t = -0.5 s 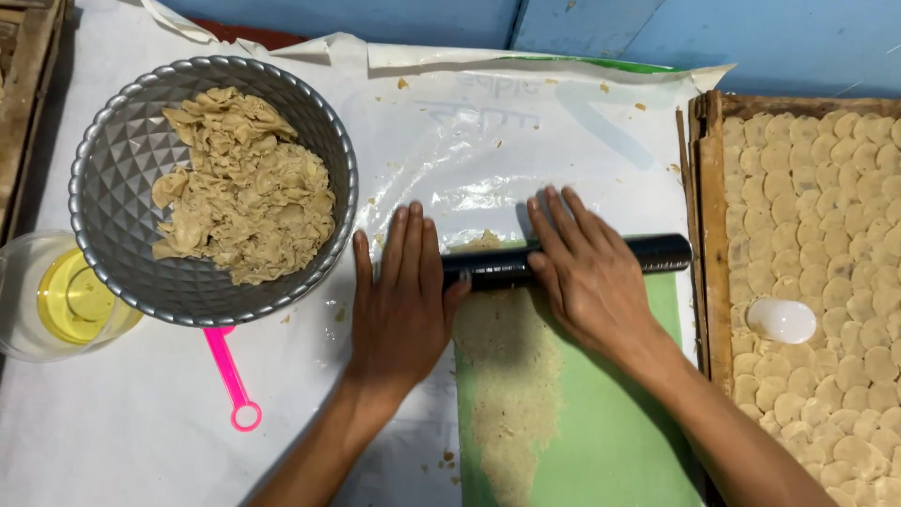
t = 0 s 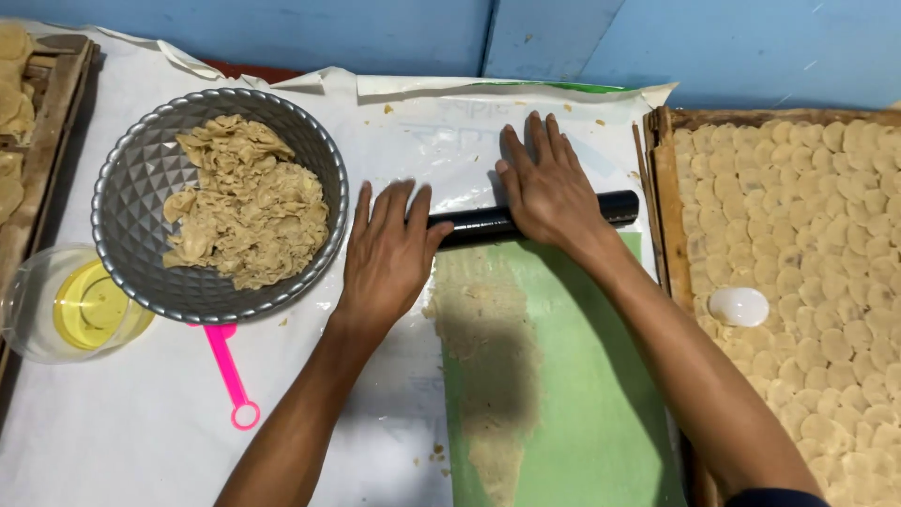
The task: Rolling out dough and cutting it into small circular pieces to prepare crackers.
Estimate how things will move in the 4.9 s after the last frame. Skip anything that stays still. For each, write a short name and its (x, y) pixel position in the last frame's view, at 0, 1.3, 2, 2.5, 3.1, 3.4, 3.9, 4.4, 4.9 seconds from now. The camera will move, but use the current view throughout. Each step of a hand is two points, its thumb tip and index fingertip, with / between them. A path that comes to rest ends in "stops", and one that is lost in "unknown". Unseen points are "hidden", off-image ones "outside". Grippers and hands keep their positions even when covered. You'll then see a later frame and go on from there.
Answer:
black rolling pin: (500, 223) (483, 217) (493, 220) (507, 224) (521, 263) (516, 285) (518, 282) (515, 232) (506, 213)
small dough scrap: hidden (435, 240) (494, 266) (495, 264) hidden hidden hidden hidden hidden
left hand: (453, 225)/(427, 186) (418, 198)/(412, 217) (449, 212)/(437, 190) (446, 253)/(443, 212) (469, 291)/(456, 235) (472, 334)/(451, 272) (482, 322)/(449, 261) (471, 204)/(439, 170) (461, 209)/(440, 209)
right hand: (501, 162)/(509, 133) (455, 249)/(441, 238) (516, 284)/(502, 272) (544, 280)/(521, 262) (544, 255)/(555, 202) (547, 311)/(564, 246) (547, 303)/(555, 242) (538, 184)/(546, 143) (536, 153)/(540, 129)

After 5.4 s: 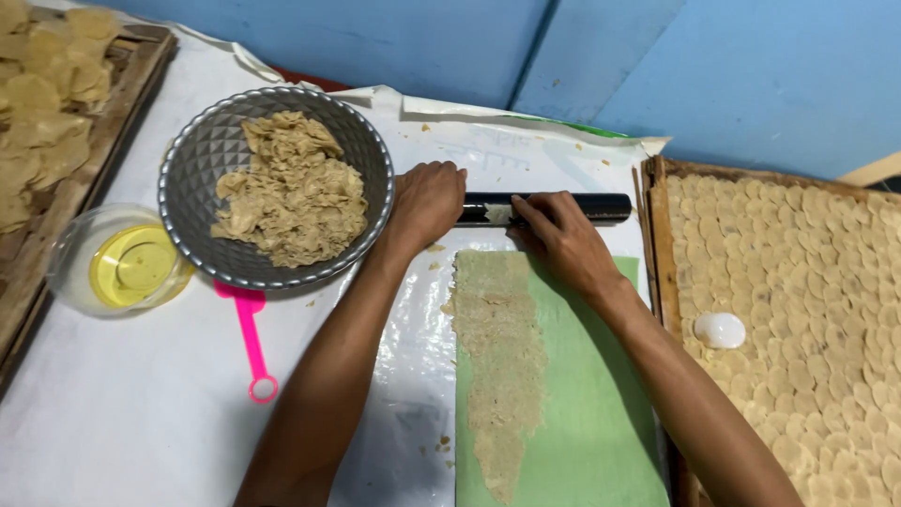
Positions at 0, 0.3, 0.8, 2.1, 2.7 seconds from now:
black rolling pin: (514, 210) (515, 202) (522, 197) (534, 273) (525, 274)
small dough scrap: (498, 214) (482, 209) (537, 264) hidden hidden
left hand: (462, 170)/(450, 192) (464, 168)/(451, 190) (471, 164)/(454, 183) (506, 309)/(508, 254) (502, 299)/(483, 242)
right hand: (519, 225)/(512, 201) (503, 236)/(488, 207) (552, 273)/(544, 262) (576, 285)/(588, 240) (575, 282)/(584, 232)

